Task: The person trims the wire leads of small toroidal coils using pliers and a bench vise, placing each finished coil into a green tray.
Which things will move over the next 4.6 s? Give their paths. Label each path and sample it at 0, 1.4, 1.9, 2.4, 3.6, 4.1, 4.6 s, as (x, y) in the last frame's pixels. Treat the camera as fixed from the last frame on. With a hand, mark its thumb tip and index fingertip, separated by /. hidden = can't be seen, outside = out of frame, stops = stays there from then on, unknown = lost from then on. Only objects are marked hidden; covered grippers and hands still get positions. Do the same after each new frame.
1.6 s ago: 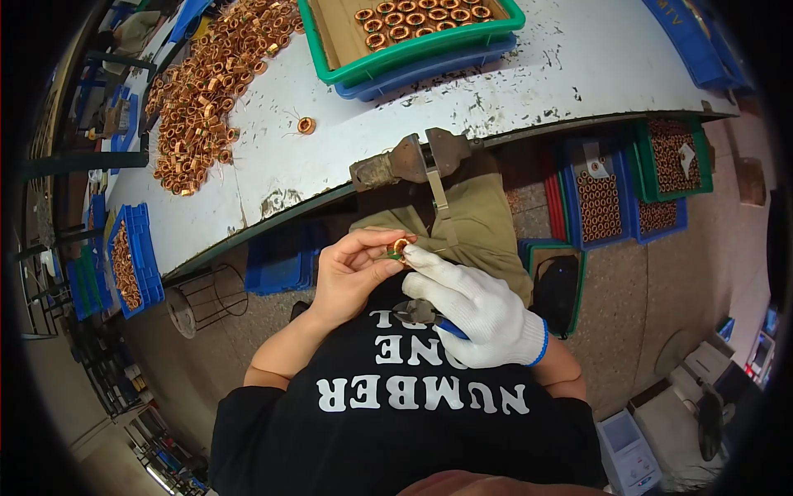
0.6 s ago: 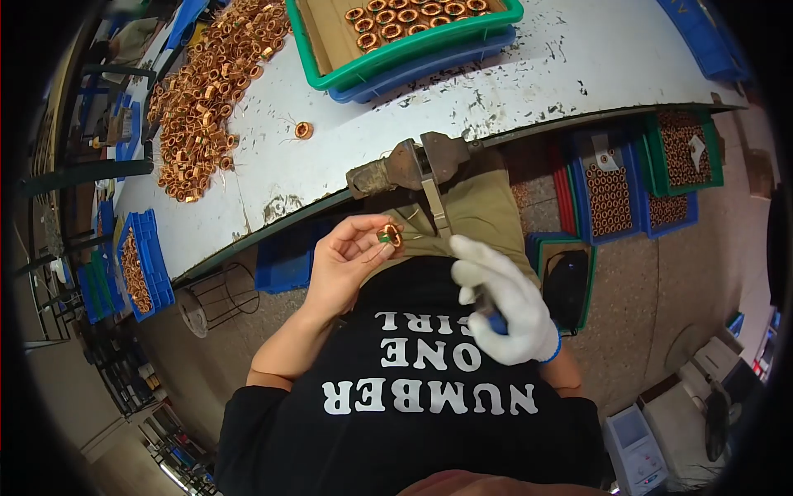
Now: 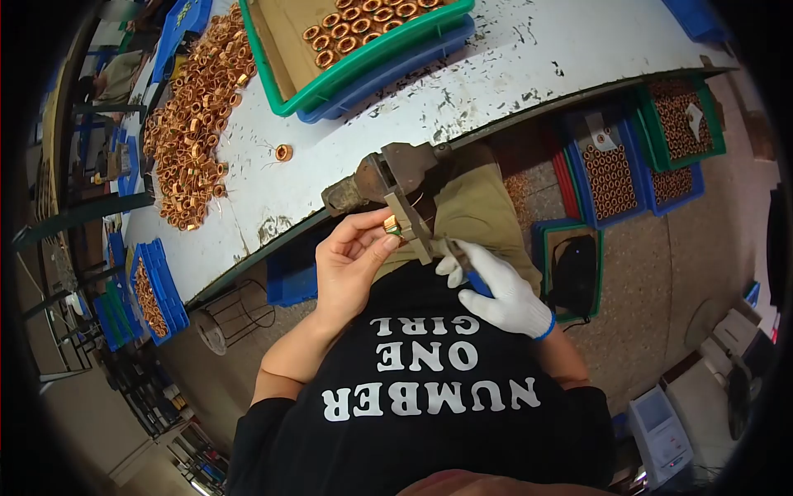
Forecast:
blue-handled pliers: (468, 270) (449, 255) (445, 248) (449, 248) (452, 267) (443, 260) (440, 244)
right hand: (467, 295)/(448, 248) (460, 272)/(443, 227) (448, 277)/(429, 232) (456, 270)/(440, 223) (457, 293)/(430, 237) (469, 258)/(436, 203) (477, 248)/(442, 196)

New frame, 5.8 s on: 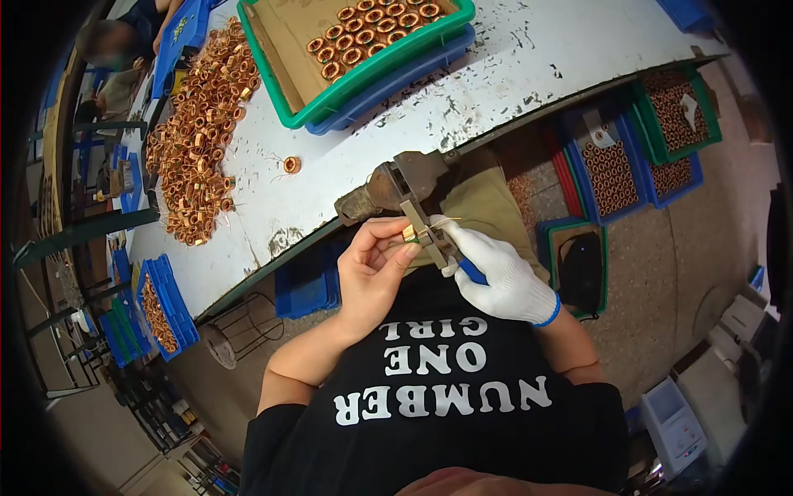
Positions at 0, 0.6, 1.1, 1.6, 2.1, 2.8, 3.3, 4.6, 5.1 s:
blue-handled pliers: (461, 259) (503, 233) (509, 227) (509, 216) (493, 230) (472, 264) (470, 267) (484, 267) (471, 269)
copper toroidal coil: (410, 233) (368, 250) (284, 57) (314, 71) stops
copper toroidal coil: (292, 164) (292, 164) (292, 164) (292, 164) (292, 164) (288, 178) (349, 254) (407, 233) (412, 232)
left hand: (414, 254)/(406, 226) (367, 273)/(344, 238) (278, 74)/(273, 48) (283, 71)/(285, 44) (268, 175)/(270, 165) (296, 187)/(283, 169) (355, 273)/(365, 236) (406, 246)/(410, 217) (406, 248)/(405, 218)
right hand: (467, 276)/(442, 220) (491, 259)/(483, 204) (496, 253)/(490, 199) (497, 242)/(487, 190) (487, 252)/(480, 209) (466, 279)/(453, 252) (464, 283)/(449, 249) (475, 295)/(459, 249) (486, 271)/(453, 217)

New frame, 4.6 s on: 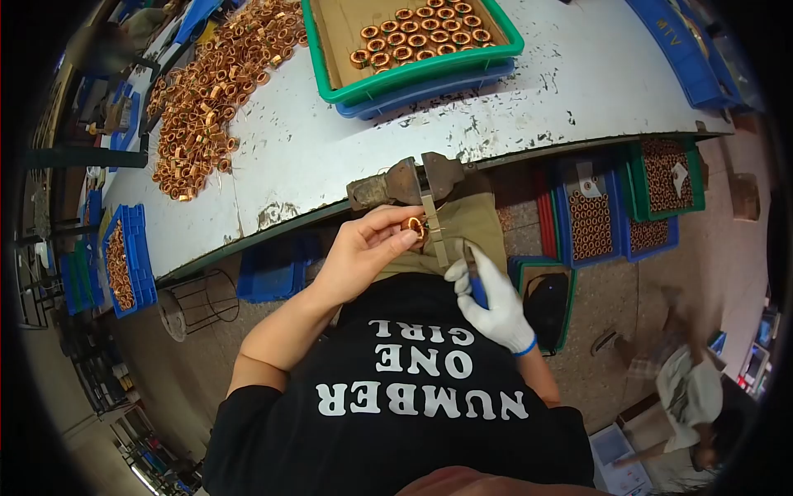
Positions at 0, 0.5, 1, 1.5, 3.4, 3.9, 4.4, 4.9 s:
blue-handled pliers: (475, 277) (472, 272) (479, 274) (460, 263) (469, 277) (465, 275) (476, 274) (471, 269)
right hand: (462, 301)/(454, 256) (482, 277)/(467, 220) (470, 295)/(463, 242) (463, 281)/(455, 232) (469, 280)/(465, 230) (466, 297)/(451, 243) (484, 279)/(464, 224) (470, 283)/(459, 228)

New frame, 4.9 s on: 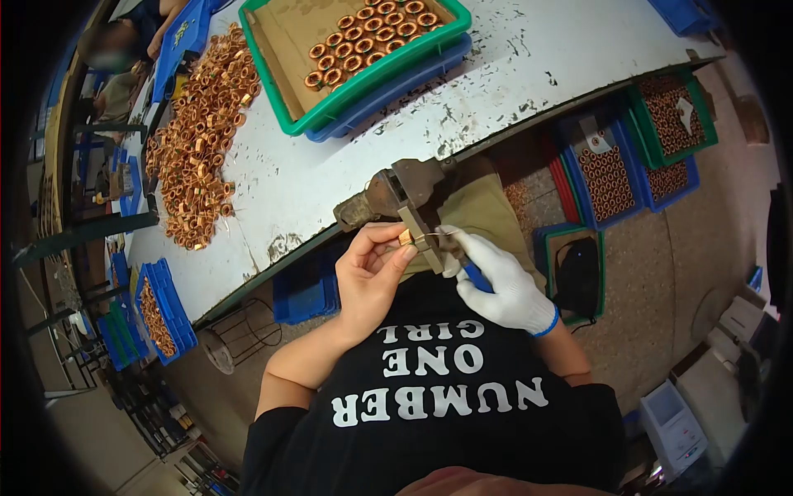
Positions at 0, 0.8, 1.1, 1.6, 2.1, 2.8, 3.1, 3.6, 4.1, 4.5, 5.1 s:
blue-handled pliers: (470, 269) (497, 250) (492, 245) (499, 248) (497, 234) (497, 234) (498, 234) (500, 236) (494, 239) (479, 245) (452, 275)
copper toroidal coil: (406, 237) (390, 258) (357, 268) (262, 62) hidden hidden hidden (320, 97) stops
copper toroidal coil: hidden hidden hidden hidden hidden hidden hidden hidden (266, 132) (292, 151) (306, 247)
left hand: (411, 254)/(406, 229) (393, 272)/(381, 244) (364, 283)/(340, 258) (270, 70)/(264, 49) (294, 95)/(310, 78) (289, 83)/(295, 71) (294, 91)/(305, 75) (214, 117)/(216, 109) (268, 149)/(267, 138) (292, 174)/(281, 169) (315, 255)/(311, 227)
right hand: (472, 282)/(448, 230) (485, 271)/(478, 215) (481, 271)/(472, 218) (488, 273)/(482, 219) (487, 260)/(478, 209) (487, 260)/(479, 209) (488, 260)/(480, 212) (489, 262)/(481, 216) (487, 263)/(478, 231) (472, 271)/(461, 232) (453, 298)/(429, 268)

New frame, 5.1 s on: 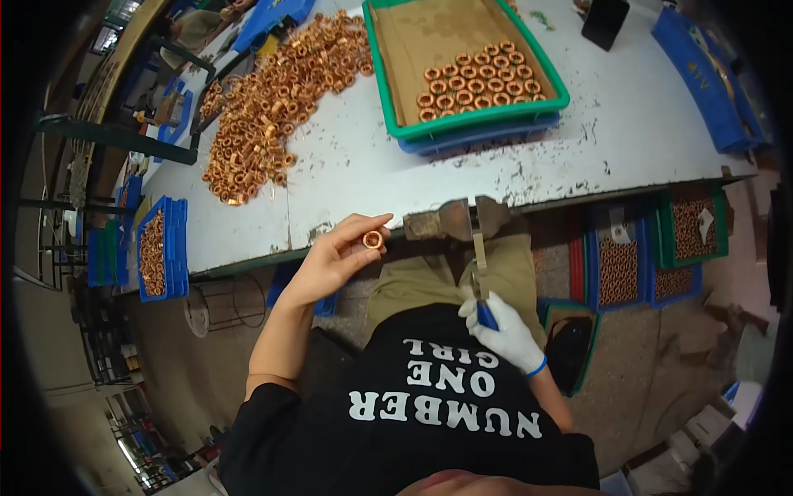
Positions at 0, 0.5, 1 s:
copper toroidal coil: (373, 239) (425, 267) (427, 258)
left hand: (380, 249)/(385, 223) (425, 280)/(435, 266) (428, 274)/(439, 258)
right hand: (477, 328)/(465, 296) (489, 326)/(482, 290) (491, 325)/(484, 285)

